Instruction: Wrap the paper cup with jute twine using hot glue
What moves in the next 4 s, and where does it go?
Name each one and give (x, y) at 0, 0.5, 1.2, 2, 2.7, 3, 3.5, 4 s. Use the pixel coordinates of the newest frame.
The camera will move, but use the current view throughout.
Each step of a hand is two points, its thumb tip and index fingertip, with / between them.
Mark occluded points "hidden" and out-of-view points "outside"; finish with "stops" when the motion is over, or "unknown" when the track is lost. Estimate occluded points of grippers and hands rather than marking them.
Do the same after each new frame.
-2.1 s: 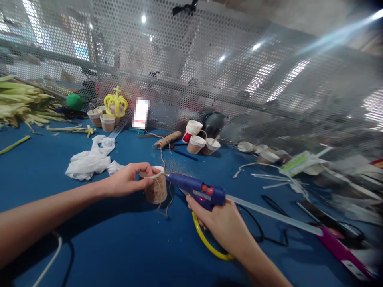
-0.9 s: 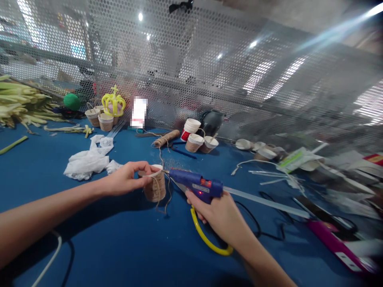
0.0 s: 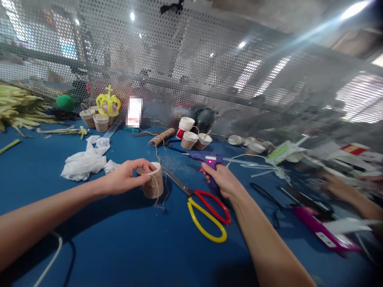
twine-wrapped paper cup: (153, 182) (151, 181) (151, 187) (156, 200) (156, 207) stops
blue hot glue gun: (208, 160) (202, 166) (204, 171) stops
jute twine strand: (165, 196) (164, 195) (162, 182) (168, 186) (170, 189) (170, 190) stops
left hand: (151, 175)/(145, 180) (150, 173)/(144, 177) (151, 183)/(149, 185) (156, 189)/(153, 191) (157, 191)/(152, 192) (156, 193)/(151, 193) (154, 194)/(152, 192) (152, 193)/(151, 193)
right hand: (199, 164)/(202, 172) (198, 167)/(205, 177) (165, 184)/(164, 188) (172, 184)/(176, 192) (172, 188)/(176, 193) (171, 188)/(165, 188) (171, 191)/(169, 193) (170, 193)/(168, 195)

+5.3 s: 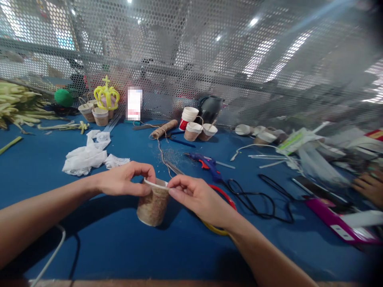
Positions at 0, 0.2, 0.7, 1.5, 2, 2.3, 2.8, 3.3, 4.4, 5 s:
twine-wrapped paper cup: (153, 203) (153, 206) (152, 205) (152, 196) (152, 196) (152, 196) (152, 196) (152, 196) hidden (160, 194)
jute twine strand: (167, 189) (164, 190) (164, 189) (168, 191) (168, 191) (169, 192) (169, 192) (169, 192) (164, 214) (164, 214)
left hand: (152, 191)/(153, 190) (158, 197)/(155, 195) (155, 194)/(153, 195) (157, 183)/(151, 188) (156, 183)/(151, 189) (156, 184)/(151, 189) (157, 183)/(151, 189) (157, 183)/(151, 189) (163, 195)/(163, 199) (165, 201)/(163, 205)
right hand: (168, 190)/(166, 193) (165, 190)/(164, 195) (166, 187)/(162, 189) (194, 174)/(199, 186) (193, 177)/(201, 186) (194, 177)/(202, 185) (200, 176)/(203, 190) (210, 184)/(211, 204) (167, 190)/(170, 202) (170, 197)/(172, 215)

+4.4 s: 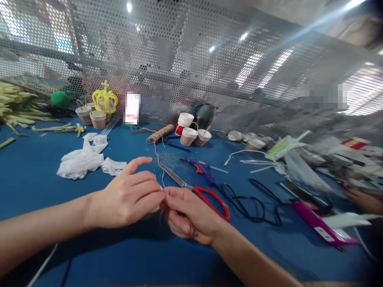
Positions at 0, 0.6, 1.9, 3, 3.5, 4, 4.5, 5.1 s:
twine-wrapped paper cup: hidden (157, 197) (157, 197) (153, 187) (152, 184) stops
blue hot glue gun: hidden hidden hidden hidden (198, 173) (199, 178) (195, 179) (195, 185)
jute twine strand: (160, 215) (160, 215) (160, 215) (163, 191) stops
left hand: (159, 199)/(159, 202) (161, 204)/(160, 208) (145, 158)/(139, 158) (149, 184)/(147, 186) (150, 180)/(145, 184) (149, 180)/(145, 184) stops
right hand: (163, 194)/(166, 205) (166, 200)/(168, 218) (177, 175)/(176, 186) unknown

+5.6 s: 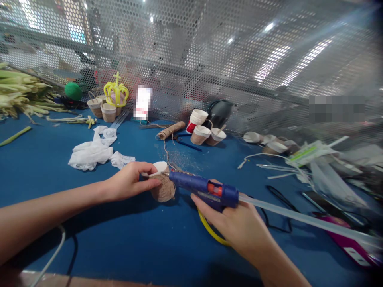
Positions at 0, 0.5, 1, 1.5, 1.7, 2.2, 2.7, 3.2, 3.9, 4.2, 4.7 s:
blue hot glue gun: (209, 191) (210, 190) (212, 187) (210, 190) (209, 189) (207, 192) (209, 189) (211, 186) (209, 186) (211, 181) (210, 180)
right hand: (199, 193)/(190, 195) (200, 197)/(193, 195) (202, 196)/(191, 197) (201, 197)/(192, 196) (201, 199)/(192, 197) (200, 198)/(189, 198) (201, 199)/(192, 196) (196, 193)/(197, 204) (196, 191)/(195, 196) (201, 185)/(196, 189) (202, 185)/(194, 190)

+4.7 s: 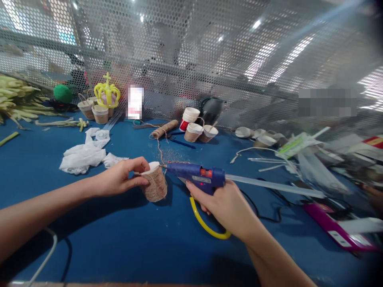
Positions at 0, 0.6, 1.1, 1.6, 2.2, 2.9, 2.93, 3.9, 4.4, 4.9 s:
blue hot glue gun: (200, 175) (201, 177) (202, 178) (202, 179) (201, 181) (196, 187) (196, 187) (201, 174) (201, 174) (204, 176)
right hand: (192, 180)/(186, 186) (191, 182)/(191, 192) (191, 184)/(188, 189) (191, 184)/(190, 192) (187, 189)/(192, 197) (187, 190)/(182, 194) (187, 191)/(182, 194) (189, 181)/(196, 193) (187, 181)/(200, 196) (187, 184)/(205, 202)

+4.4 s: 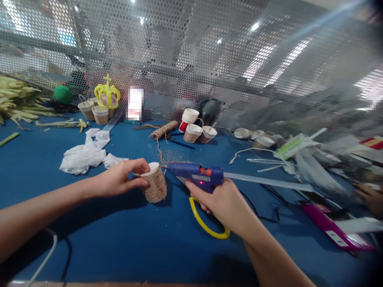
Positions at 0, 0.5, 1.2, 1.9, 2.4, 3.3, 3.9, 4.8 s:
twine-wrapped paper cup: (154, 183) (154, 183) (154, 184) (153, 180) (154, 189) (153, 199) (152, 200) (148, 197)
blue hot glue gun: (200, 175) (202, 176) (207, 154) (204, 165) stops
jute twine strand: (163, 191) (162, 191) (162, 191) (160, 185) (165, 182) (169, 183) (166, 182) (160, 183)
left hand: (149, 182)/(148, 179) (150, 182)/(148, 179) (150, 181)/(149, 179) (152, 182)/(150, 185) (153, 189)/(152, 191) (148, 191)/(148, 191) (146, 192)/(148, 193) (151, 193)/(149, 192)
right hand: (187, 181)/(199, 196) (186, 184)/(204, 202) (203, 156)/(208, 168) (156, 195)/(163, 181) (173, 177)/(176, 188) (171, 178)/(177, 190) (168, 178)/(165, 178) (162, 180)/(157, 183)

